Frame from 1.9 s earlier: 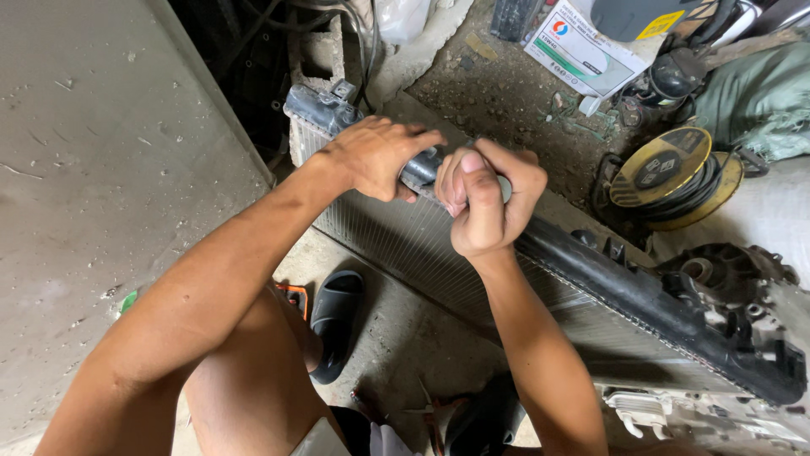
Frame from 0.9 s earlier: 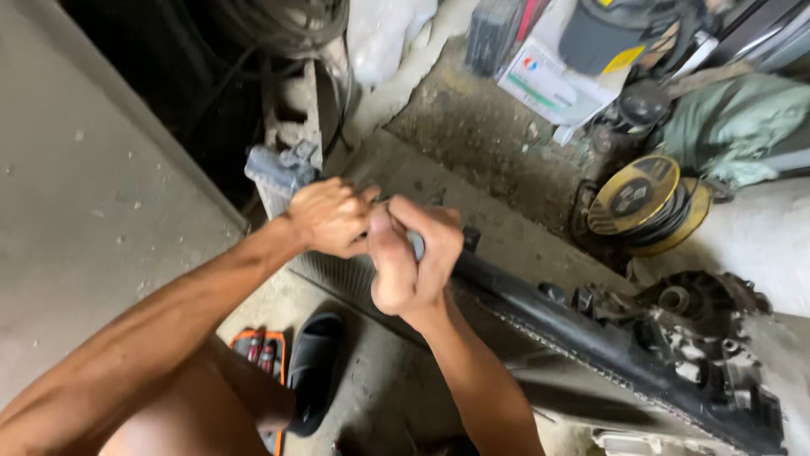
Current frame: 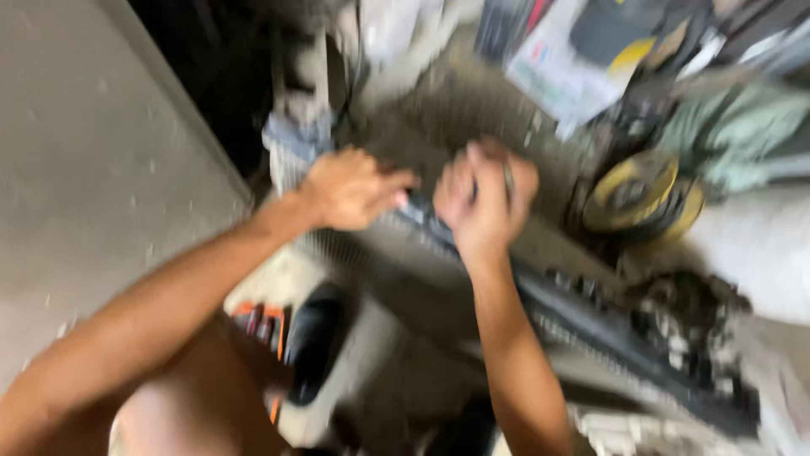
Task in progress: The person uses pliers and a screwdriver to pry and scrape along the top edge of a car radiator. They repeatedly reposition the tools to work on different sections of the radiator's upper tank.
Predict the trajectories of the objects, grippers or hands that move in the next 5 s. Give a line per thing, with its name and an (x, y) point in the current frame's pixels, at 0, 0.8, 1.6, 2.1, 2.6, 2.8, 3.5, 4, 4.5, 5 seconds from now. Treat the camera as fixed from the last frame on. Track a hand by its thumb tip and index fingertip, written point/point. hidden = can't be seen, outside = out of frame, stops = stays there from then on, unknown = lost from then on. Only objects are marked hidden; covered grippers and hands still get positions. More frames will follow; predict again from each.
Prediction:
car radiator with black plastic tank: (456, 279) (473, 315) (461, 313) (455, 332) (470, 336) (469, 335) (467, 322) (463, 315) (457, 304) (473, 305)
screwdriver with black and red handle: (453, 205) (546, 331) (557, 370) (540, 392) (549, 379) (540, 375) (565, 387) (535, 351) (519, 362) (480, 364)
left hand: (406, 200)/(413, 185) (477, 273)/(492, 235) (452, 296)/(468, 249) (441, 327)/(458, 277) (447, 327)/(475, 277) (467, 328)/(474, 271) (485, 286)/(477, 258) (492, 286)/(493, 255) (469, 294)/(495, 246) (456, 292)/(486, 243)
right hand: (472, 153)/(467, 164) (580, 295)/(541, 321) (635, 389)/(584, 375) (553, 431)/(558, 394) (571, 419)/(559, 374) (555, 413)/(554, 366) (589, 416)/(600, 406) (536, 361)/(563, 363) (485, 372)/(506, 359) (422, 372)/(450, 392)

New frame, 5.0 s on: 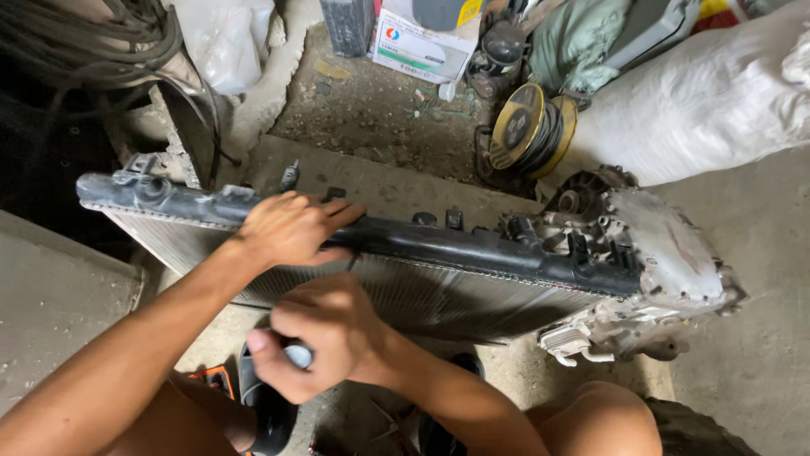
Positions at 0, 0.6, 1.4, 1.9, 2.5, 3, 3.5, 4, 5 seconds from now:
car radiator with black plastic tank: (367, 269) (383, 275) (378, 261) (377, 265) (377, 262) (373, 268) (369, 275) (367, 283) (375, 264)
screwdriver with black and red handle: (327, 307) (344, 309) (328, 310) (330, 313) (355, 282) (385, 215) (386, 204) (382, 241) (352, 285)
left hand: (344, 263)/(357, 207) (364, 279)/(358, 216) (366, 267)/(357, 209) (368, 273)/(357, 209) (373, 259)/(356, 214) (373, 254)/(364, 223) (388, 257)/(365, 223) (372, 240)/(365, 211) (353, 269)/(363, 208)
right hand: (261, 336)/(305, 345) (290, 348)/(323, 346) (254, 375)/(280, 364) (272, 376)/(279, 366) (310, 342)/(330, 337) (385, 194)/(378, 223) (404, 142)/(399, 176) (405, 195)/(403, 234) (312, 355)/(331, 345)

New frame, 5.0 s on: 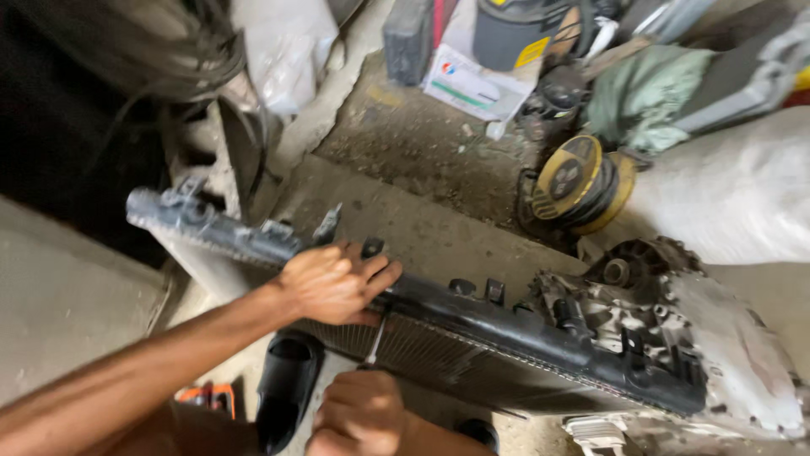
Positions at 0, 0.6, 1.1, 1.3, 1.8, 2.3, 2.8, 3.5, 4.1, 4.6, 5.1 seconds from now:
car radiator with black plastic tank: (399, 327) (399, 343) (390, 350) (388, 345) (383, 348) (375, 345) stops
screwdriver with black and red handle: (370, 365) (417, 317) (416, 285) (409, 291) (394, 356) (342, 386) (409, 332) (434, 342) (386, 352) (387, 330) (400, 291)
left hand: (373, 328)/(395, 262) (391, 316)/(393, 266) (395, 316)/(394, 269) (390, 319)/(392, 269) (375, 302)/(390, 261) (342, 298)/(365, 241) (348, 297)/(368, 234) (393, 288)/(370, 233) (381, 247)/(371, 236) (381, 253)/(356, 261) (381, 251)/(350, 265)
right hand: (310, 449)/(334, 438) (443, 280)/(430, 319) (458, 211)/(448, 254) (450, 224)/(441, 270) (413, 335)/(417, 365) (338, 396)/(369, 392) (465, 305)/(447, 329) (525, 340)/(499, 365) (418, 356)/(411, 355) (418, 313)/(408, 320) (443, 219)/(438, 260)

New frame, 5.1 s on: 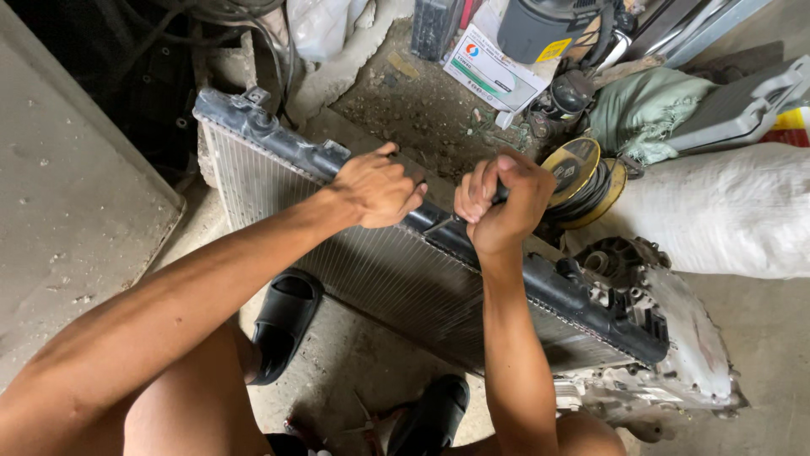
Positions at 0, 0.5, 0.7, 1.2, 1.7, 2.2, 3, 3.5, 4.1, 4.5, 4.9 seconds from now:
screwdriver with black and red handle: (462, 214) (463, 207) (463, 205) (487, 210) (457, 257) (437, 251) (458, 199) (466, 229) (387, 288) (409, 280) (416, 269)
left hand: (423, 193)/(387, 203) (423, 190)/(391, 199) (421, 190)/(390, 199) (421, 193)/(408, 187) (421, 193)/(402, 196) (422, 194)/(409, 186) (423, 198)/(403, 201) (421, 194)/(403, 193) (398, 255)/(419, 176) (401, 256)/(417, 183) (405, 254)/(415, 179)
right hand: (515, 156)/(499, 192) (516, 139)/(504, 174) (518, 135)/(506, 166) (541, 153)/(524, 169) (489, 218)/(469, 259) (466, 230)/(445, 257) (513, 124)/(495, 157) (527, 185)/(502, 209) (358, 299)/(375, 312) (370, 308)/(382, 323) (372, 319)/(380, 325)

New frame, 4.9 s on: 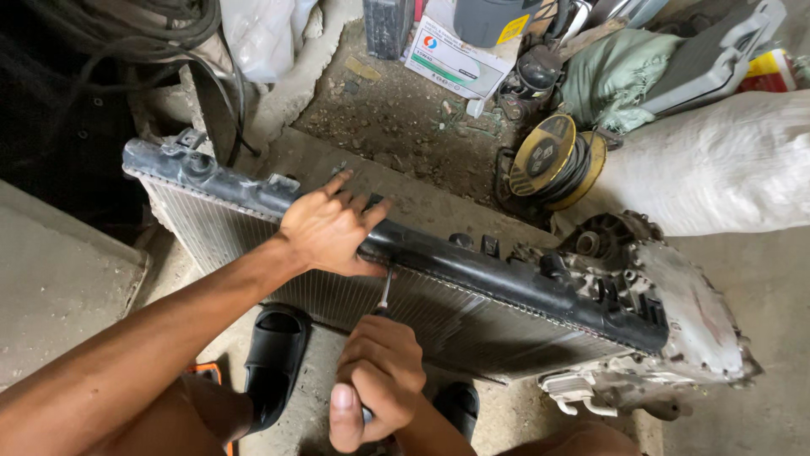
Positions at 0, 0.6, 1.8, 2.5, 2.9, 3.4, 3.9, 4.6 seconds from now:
screwdriver with black and red handle: (381, 313) (383, 292) (419, 214) (418, 244) (425, 278) (424, 240) (400, 249) (419, 207)
left hand: (381, 279)/(380, 197) (379, 275)/(381, 197) (398, 256)/(382, 217) (390, 227)/(388, 202) (394, 203)/(379, 207) (393, 198)/(364, 215) (398, 201)/(368, 217) (399, 199)/(373, 210)
right hand: (335, 385)/(349, 384) (340, 353)/(356, 356) (466, 130)/(438, 166) (466, 193)/(452, 206) (489, 244)/(475, 276) (489, 207)/(500, 193) (440, 214)/(441, 249) (458, 123)/(446, 159)

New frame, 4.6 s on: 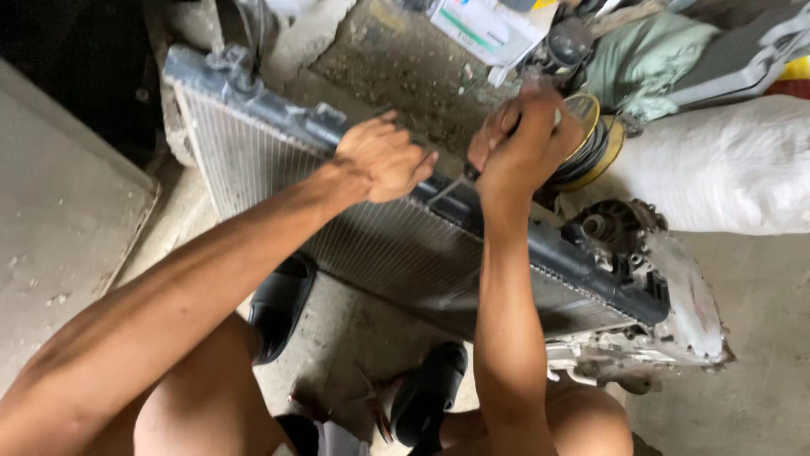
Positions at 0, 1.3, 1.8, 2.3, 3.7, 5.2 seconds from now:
car radiator with black plastic tank: (399, 241) (404, 223) (402, 229) stops
screwdriver with black and red handle: (472, 171) (472, 156) (463, 179) (439, 186) (451, 147) (461, 151)
left hand: (435, 161)/(402, 169) (431, 133)/(402, 150) (434, 138)/(405, 150) (419, 146)/(398, 154) (432, 159)/(409, 148) (427, 145)/(405, 151)
right hand: (536, 80)/(512, 121) (513, 89)/(487, 133) (503, 130)/(485, 170) (486, 143)/(453, 176) (517, 24)/(491, 38) (517, 20)/(491, 71)

